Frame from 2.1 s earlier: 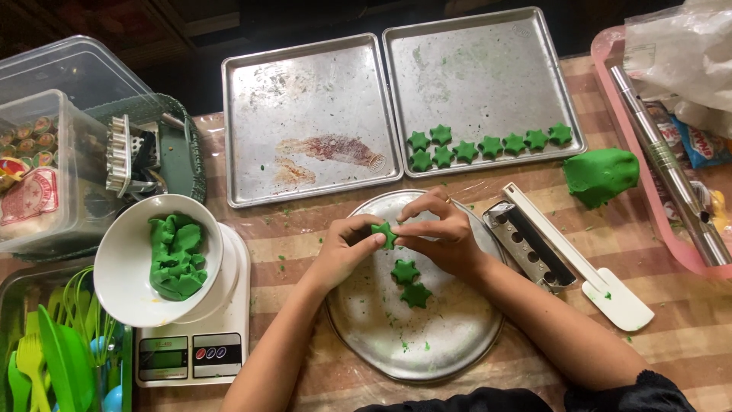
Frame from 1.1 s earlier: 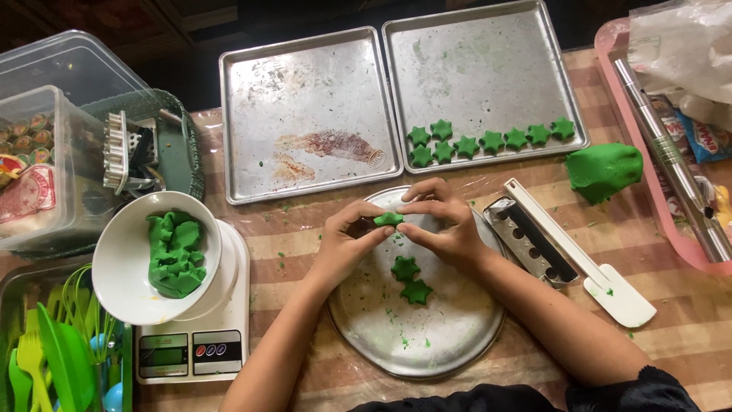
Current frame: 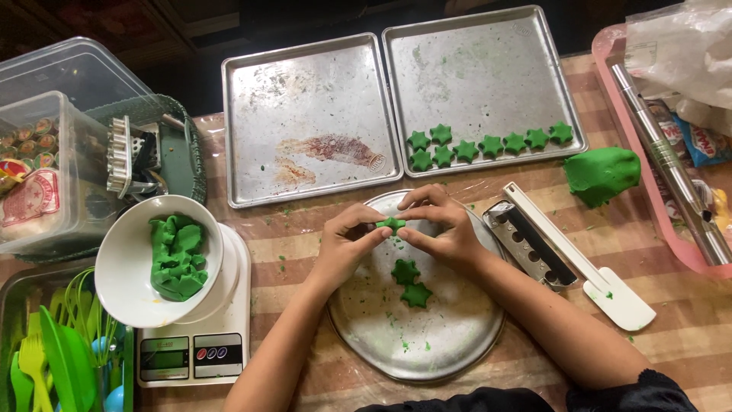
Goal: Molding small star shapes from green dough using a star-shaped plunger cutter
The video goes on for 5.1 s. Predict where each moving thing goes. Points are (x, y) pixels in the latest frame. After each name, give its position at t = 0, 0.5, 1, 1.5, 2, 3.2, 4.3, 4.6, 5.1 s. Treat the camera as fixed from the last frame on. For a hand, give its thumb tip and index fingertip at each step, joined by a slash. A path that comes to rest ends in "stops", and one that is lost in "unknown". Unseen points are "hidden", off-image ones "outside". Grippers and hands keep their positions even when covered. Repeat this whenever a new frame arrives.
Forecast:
right hand: (397, 232)/(399, 220) (391, 237)/(393, 227) (394, 235)/(393, 224) (389, 241)/(388, 228) (389, 241)/(388, 230) (388, 240)/(389, 232) (393, 235)/(392, 231) (395, 235)/(397, 223) (399, 231)/(399, 222)

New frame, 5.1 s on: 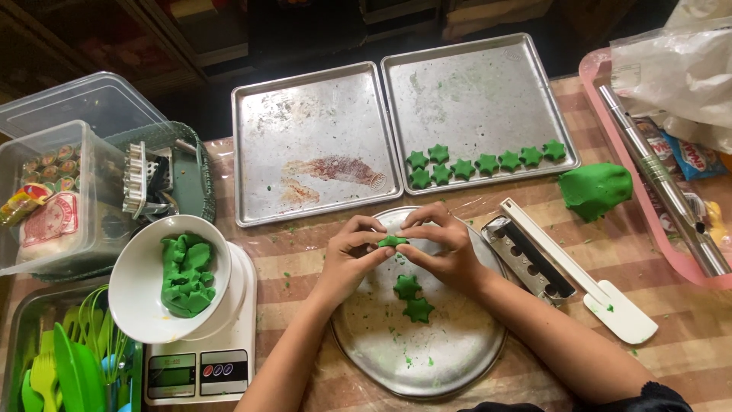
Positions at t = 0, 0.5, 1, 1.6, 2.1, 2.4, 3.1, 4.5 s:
green dough star: (392, 241) (395, 243) (397, 244) (416, 247) (474, 116) (460, 143) (456, 150) (456, 150)
green dough star: (407, 286) (407, 286) (407, 286) (407, 286) (407, 286) (407, 286) (407, 286) (401, 262)
left hand: (395, 251)/(392, 236) (400, 254)/(395, 240) (400, 255)/(398, 245) (382, 251)/(392, 252) (382, 253)/(383, 252) (381, 249)/(381, 248) (380, 248)/(381, 248) (370, 240)/(376, 233)
right hand: (398, 246)/(398, 237) (394, 251)/(396, 235) (391, 253)/(396, 239) (407, 259)/(413, 237) (465, 129)/(475, 108) (457, 142)/(461, 132) (461, 142)/(457, 136) (395, 276)/(394, 252)

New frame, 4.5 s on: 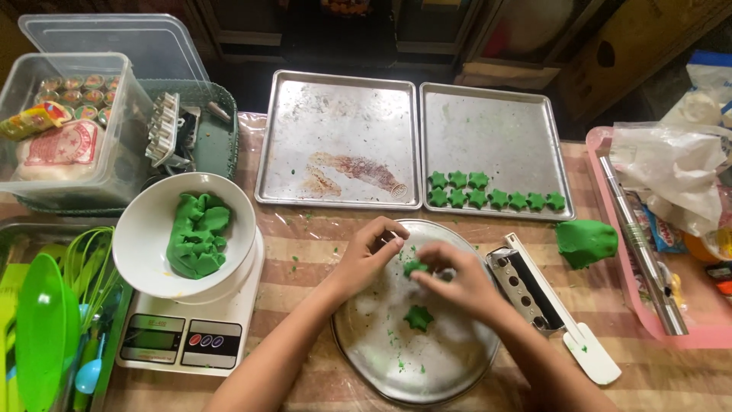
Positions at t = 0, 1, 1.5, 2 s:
green dough star: (415, 269) (408, 241) stops
right hand: (413, 280)/(416, 257) (427, 237)/(420, 237) (427, 239)/(420, 242) (435, 237)/(424, 242)

